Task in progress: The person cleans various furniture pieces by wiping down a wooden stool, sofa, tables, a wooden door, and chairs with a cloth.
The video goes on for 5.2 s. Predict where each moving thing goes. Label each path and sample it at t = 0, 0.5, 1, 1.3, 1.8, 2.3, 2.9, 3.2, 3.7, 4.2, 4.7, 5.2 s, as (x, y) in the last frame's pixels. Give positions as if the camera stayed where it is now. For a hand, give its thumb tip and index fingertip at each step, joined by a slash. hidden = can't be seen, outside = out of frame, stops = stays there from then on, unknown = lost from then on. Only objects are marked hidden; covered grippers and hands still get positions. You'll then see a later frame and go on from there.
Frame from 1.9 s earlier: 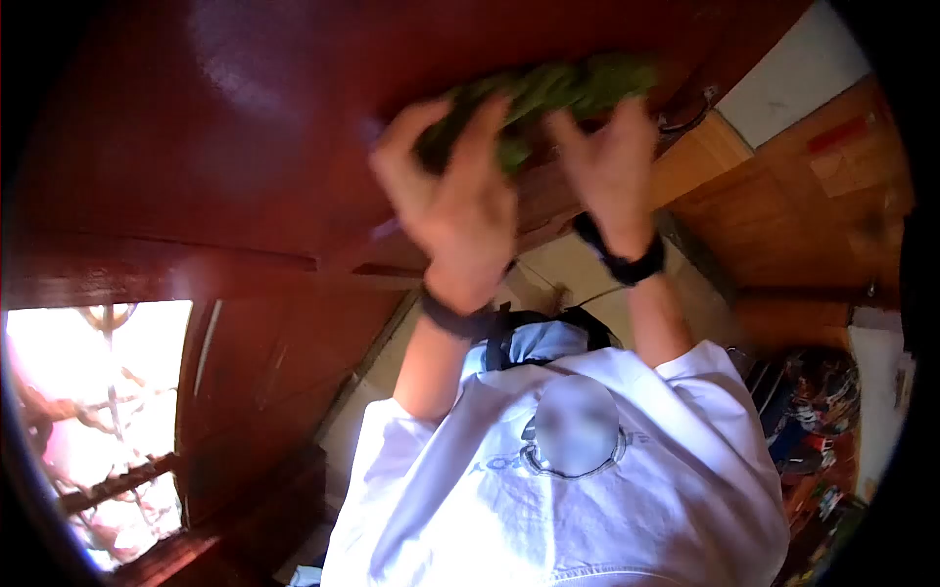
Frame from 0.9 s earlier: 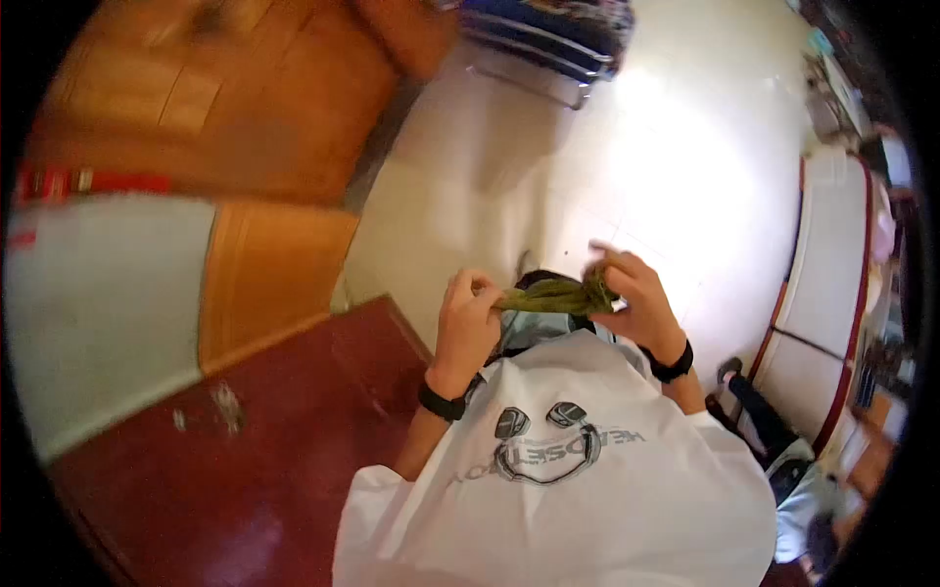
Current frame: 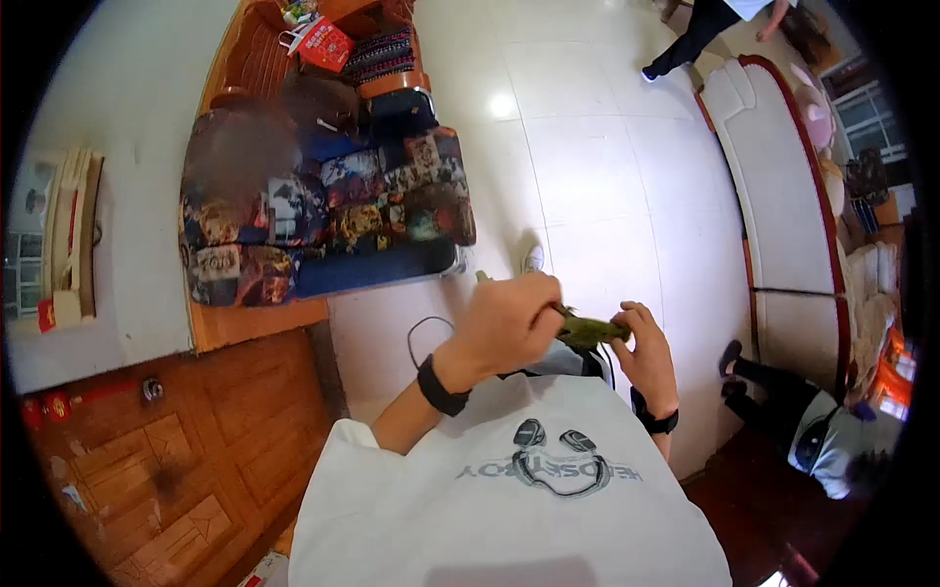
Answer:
green cleaning cloth: (585, 329) (541, 40) outside outside outside outside outside (335, 3) outside outside outside (337, 7)
left hand: (545, 307)/(548, 306) (521, 20)/(521, 22) outside outside outside outside outside/(331, 9) (335, 1)/(322, 14) outside/(331, 2) outside outside (339, 8)/(328, 15)
right hand: (607, 342)/(616, 314) (533, 80)/(524, 63) outside outside outside outside outside outside outside outside outside (341, 3)/(329, 7)

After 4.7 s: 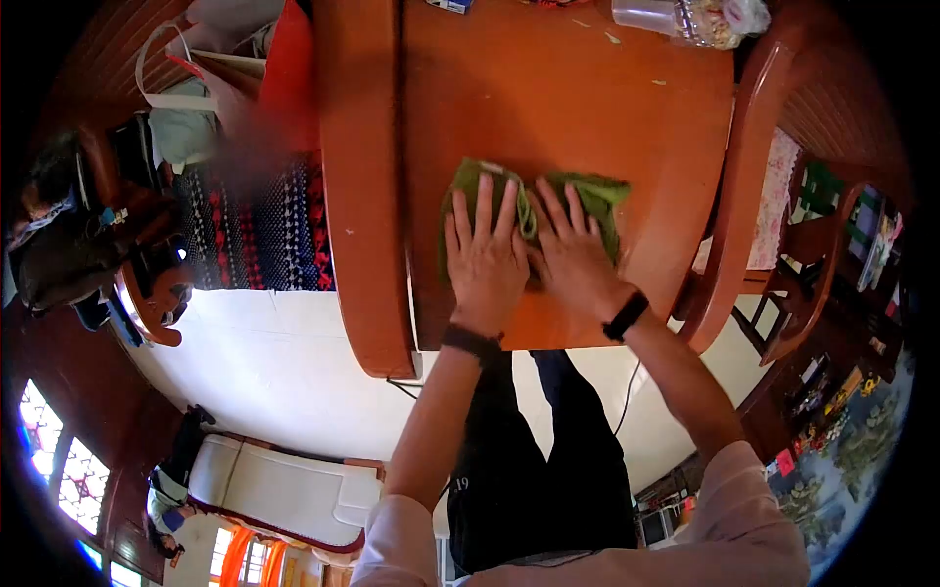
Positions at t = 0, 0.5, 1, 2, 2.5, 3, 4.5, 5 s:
green cleaning cloth: (529, 213) (497, 85) (526, 300) (659, 129) (636, 251) (551, 319) (719, 384) (821, 332)
left hand: (511, 234)/(510, 186) (483, 96)/(450, 48) (498, 338)/(469, 309) (683, 93)/(699, 63) (632, 279)/(660, 250) (507, 346)/(510, 316) (717, 382)/(723, 369) (821, 325)/(828, 327)
right hand: (531, 251)/(530, 197) (502, 111)/(511, 50) (514, 345)/(511, 313) (691, 119)/(722, 97) (626, 290)/(661, 267) (520, 350)/(538, 312) (718, 395)/(719, 383) (807, 336)/(815, 332)

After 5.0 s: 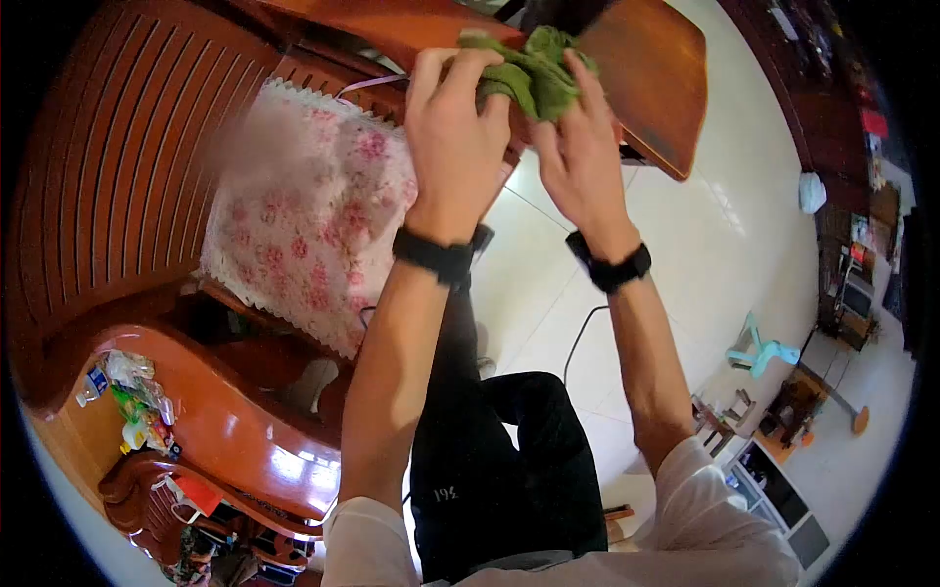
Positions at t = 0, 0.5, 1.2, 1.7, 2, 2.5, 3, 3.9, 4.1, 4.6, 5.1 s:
green cleaning cloth: (529, 73) (321, 48) (557, 111) (670, 99) (629, 110) (598, 57) (559, 5) (631, 77) (644, 94) (614, 96) (584, 82)
left hand: (483, 92)/(492, 59) (328, 54)/(323, 56) (555, 166)/(542, 168) (658, 101)/(656, 78) (619, 135)/(618, 113) outside (565, 29)/(553, 13) unknown
right hand: (532, 129)/(540, 84) (343, 31)/outside (608, 146)/(601, 123) (684, 132)/(683, 104) (628, 149)/(619, 122) outside (587, 21)/(581, 14) unknown

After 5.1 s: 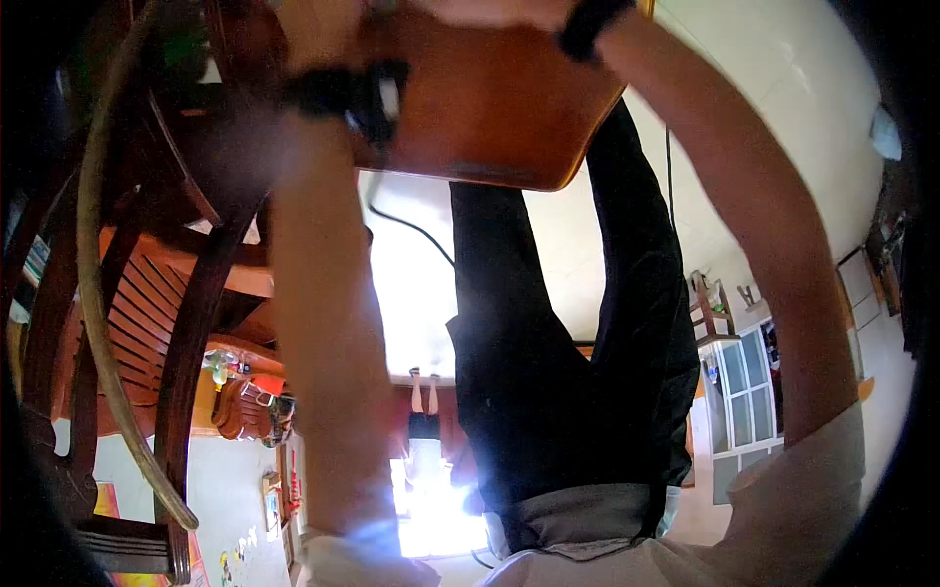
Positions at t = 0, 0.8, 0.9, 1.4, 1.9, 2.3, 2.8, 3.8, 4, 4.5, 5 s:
green cleaning cloth: (384, 68) (313, 65) (305, 53) (409, 21) outside (556, 117) (523, 239) (611, 473) (646, 439) (704, 359) (716, 343)
left hand: outside (292, 119)/(295, 120) (299, 119)/(287, 125) (411, 105)/(383, 107) outside (536, 167)/(535, 152) (500, 249)/(498, 243) (626, 478)/(628, 477) (660, 441)/(663, 439) (708, 356)/(709, 358) (722, 346)/(722, 347)
right hand: (404, 3)/outside (323, 164)/(282, 119) (309, 160)/(260, 127) (461, 79)/(417, 75) outside (588, 140)/(596, 114) (521, 265)/(526, 253) (594, 468)/(595, 465) (630, 437)/(629, 435) (701, 361)/(702, 364) (717, 349)/(718, 352)

